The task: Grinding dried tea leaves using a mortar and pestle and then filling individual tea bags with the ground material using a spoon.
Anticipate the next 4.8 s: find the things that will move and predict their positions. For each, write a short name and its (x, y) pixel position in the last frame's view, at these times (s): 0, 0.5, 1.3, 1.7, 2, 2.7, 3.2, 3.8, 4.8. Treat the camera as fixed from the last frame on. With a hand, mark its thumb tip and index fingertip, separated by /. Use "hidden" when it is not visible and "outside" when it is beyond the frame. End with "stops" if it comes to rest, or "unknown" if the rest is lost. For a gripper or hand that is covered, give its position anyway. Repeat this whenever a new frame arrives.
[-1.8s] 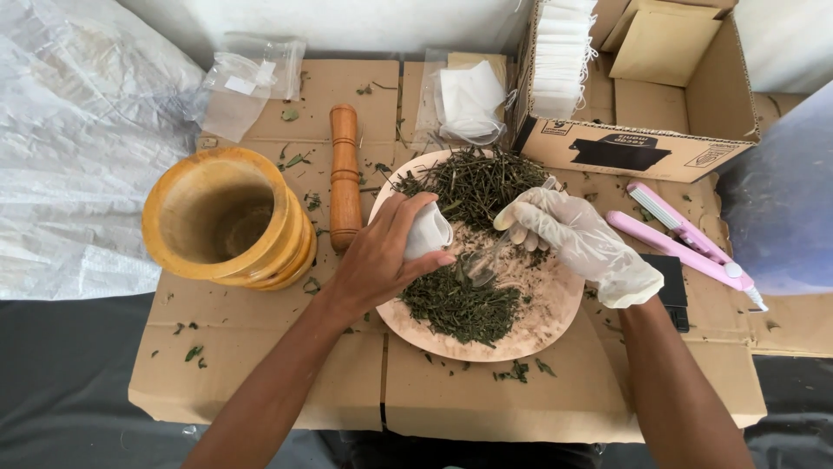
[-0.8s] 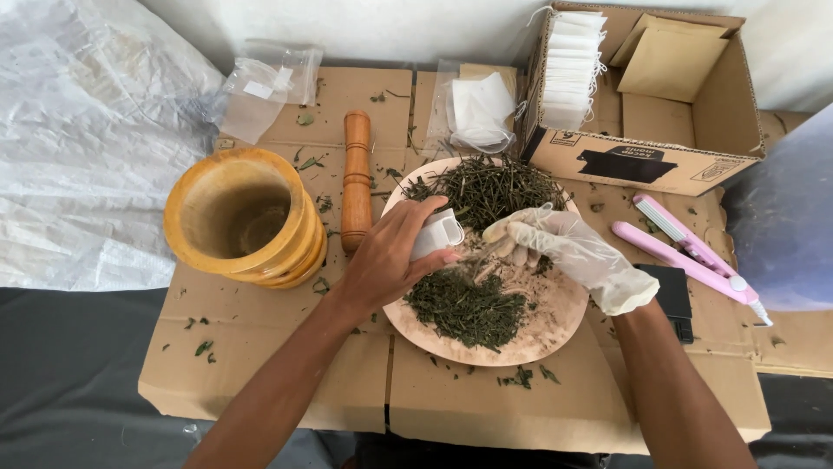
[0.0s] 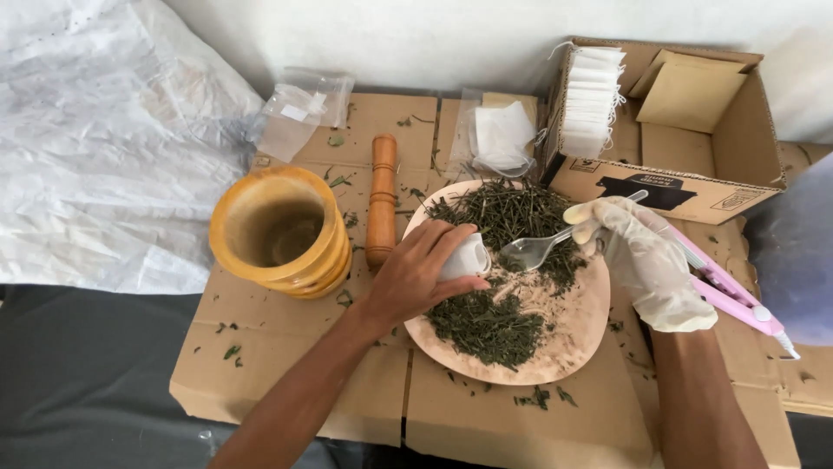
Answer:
clear plastic spoon: (566, 234) (538, 234) (506, 240) (554, 241) (576, 250) (545, 266) (554, 261) (570, 250) (512, 250)
left hand: (483, 287)/(472, 232) (496, 288)/(485, 236) (489, 276)/(483, 222) (486, 271)/(477, 216) (485, 273)/(479, 218) (486, 277)/(477, 220) (485, 277)/(480, 227) (497, 293)/(490, 237) (491, 283)/(488, 230)
right hand: (600, 205)/(576, 212) (550, 208)/(532, 218) (509, 233)/(500, 227) (603, 216)/(575, 225) (578, 216)/(569, 240) (550, 234)/(538, 258) (565, 225)/(548, 250) (596, 207)/(569, 229) (525, 229)/(511, 239)

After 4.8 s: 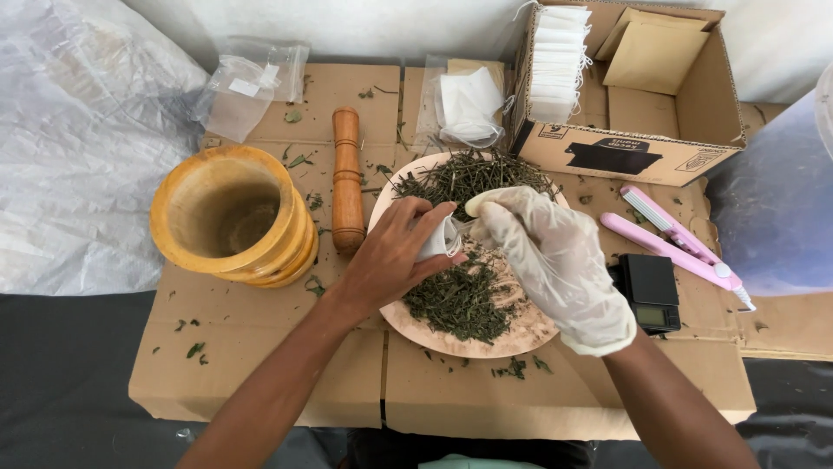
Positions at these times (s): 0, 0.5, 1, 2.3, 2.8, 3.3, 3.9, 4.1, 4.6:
clear plastic spoon: (479, 223) (508, 217) (528, 231) (527, 241) (521, 244) (536, 232) (531, 238) (533, 235) (540, 231)
left hand: (461, 258)/(456, 204) (458, 250)/(444, 199) (454, 245)/(439, 197) (458, 249)/(444, 202) (457, 249)/(447, 201) (462, 262)/(452, 208) stops
right hand: (491, 200)/(477, 212) (523, 193)/(512, 203) (535, 214)/(524, 227) (535, 215)/(528, 238) (529, 209)/(517, 242) (558, 201)/(536, 218) (534, 217)/(517, 230) (538, 215)/(521, 229) (567, 193)/(543, 207)

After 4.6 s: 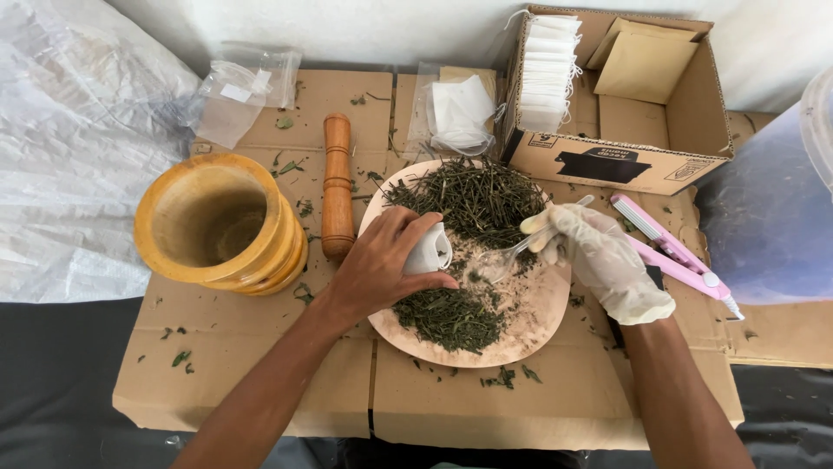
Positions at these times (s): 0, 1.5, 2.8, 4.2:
white tea bag: (429, 250) (423, 249) (415, 239) (418, 247)
clear plastic spoon: (530, 241) (515, 224) (461, 248) (486, 213)
left hand: (454, 285)/(441, 220) (452, 275)/(434, 223) (444, 263)/(427, 212) (450, 265)/(436, 223)
right hand: (556, 204)/(533, 218) (551, 200)/(516, 207) (468, 223)/(450, 236) (511, 180)/(482, 197)

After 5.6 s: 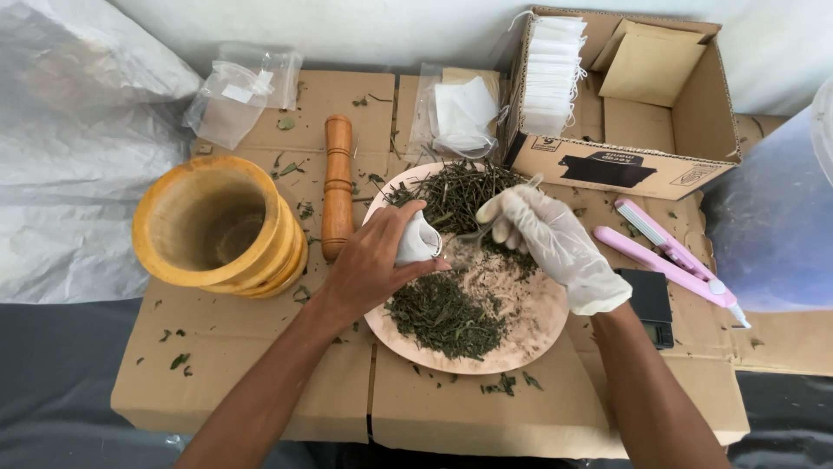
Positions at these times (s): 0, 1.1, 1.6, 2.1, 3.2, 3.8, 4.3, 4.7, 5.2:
white tea bag: (418, 241) (424, 264) (433, 269) (439, 257) (426, 252) stops
clear plastic spoon: (487, 228) (502, 240) (510, 236) (523, 210) (495, 211) (463, 229) (467, 229) (452, 243) (463, 240)
left hand: (447, 266)/(428, 207) (440, 259)/(429, 228) (438, 272)/(446, 248) (434, 252)/(444, 241) (443, 268)/(437, 222) (447, 273)/(441, 217) (445, 266)/(444, 203) (444, 268)/(434, 196) (438, 262)/(441, 214)
right hand: (499, 201)/(479, 225) (519, 198)/(501, 223) (523, 199)/(507, 223) (549, 174)/(520, 194) (518, 179)/(494, 195) (465, 217)/(453, 211) (475, 219)/(456, 215) (461, 232)/(443, 223) (460, 246)/(438, 237)

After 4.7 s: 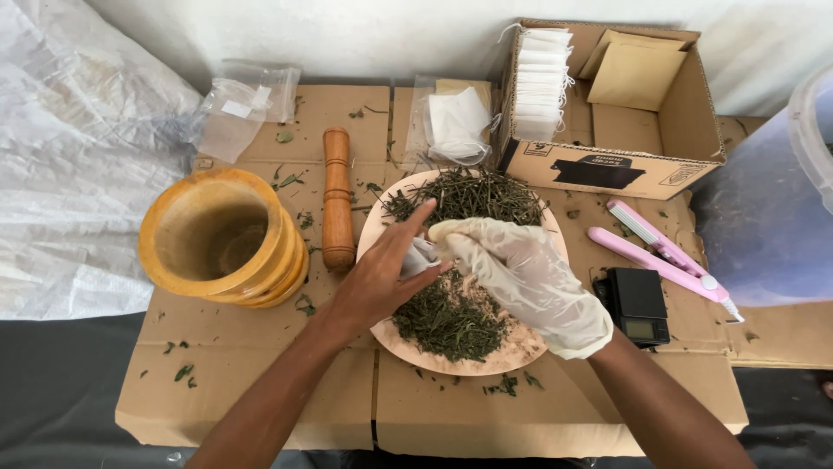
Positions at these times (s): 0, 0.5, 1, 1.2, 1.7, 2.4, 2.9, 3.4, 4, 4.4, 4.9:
clear plastic spoon: (445, 245) (461, 243) (487, 240) (508, 230) (483, 233) (449, 237) (433, 252) (425, 245) (489, 249) (478, 274) (488, 262)
left hand: (439, 271)/(426, 200) (433, 265)/(434, 218) (438, 262)/(424, 209) (439, 260)/(424, 206) (436, 262)/(427, 210) (437, 264)/(428, 210) (442, 276)/(439, 220) (435, 272)/(432, 216) (425, 258)/(421, 211) (427, 257)/(423, 211) (445, 267)/(421, 212)
right hand: (453, 234)/(436, 226) (453, 247)/(431, 239) (485, 232)/(470, 223) (513, 213)/(491, 220) (515, 206)/(491, 216) (513, 206)/(490, 212) (456, 229)/(438, 228) (465, 221)/(445, 222) (509, 232)/(492, 239) (493, 250)/(481, 264) (518, 229)/(498, 246)

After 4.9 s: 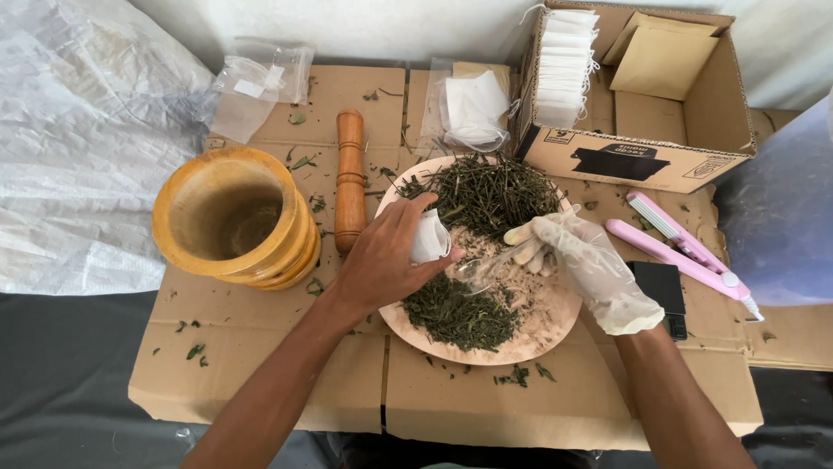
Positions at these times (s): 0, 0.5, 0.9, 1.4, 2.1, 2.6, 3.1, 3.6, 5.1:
white tea bag: (431, 238) (436, 244) (438, 249) (441, 249) (434, 241) (435, 250) (469, 243) (474, 233) (450, 247)
clear plastic spoon: (514, 250) (550, 229) (531, 226) (513, 235) (545, 285) (517, 293) (517, 293) (517, 293) (546, 237)
left hand: (461, 256)/(438, 199) (464, 270)/(443, 228) (464, 276)/(448, 224) (463, 269)/(451, 223) (464, 266)/(442, 233) (425, 221)/(436, 230) (448, 237)/(441, 247) (465, 257)/(463, 241) (438, 235)/(455, 237)
right hand: (537, 220)/(515, 236) (583, 201)/(557, 212) (568, 207)/(542, 214) (516, 262)/(497, 244) (543, 289)/(552, 270) (527, 284)/(529, 253) (474, 246)/(480, 233) (455, 264)/(472, 221) (525, 251)/(531, 239)

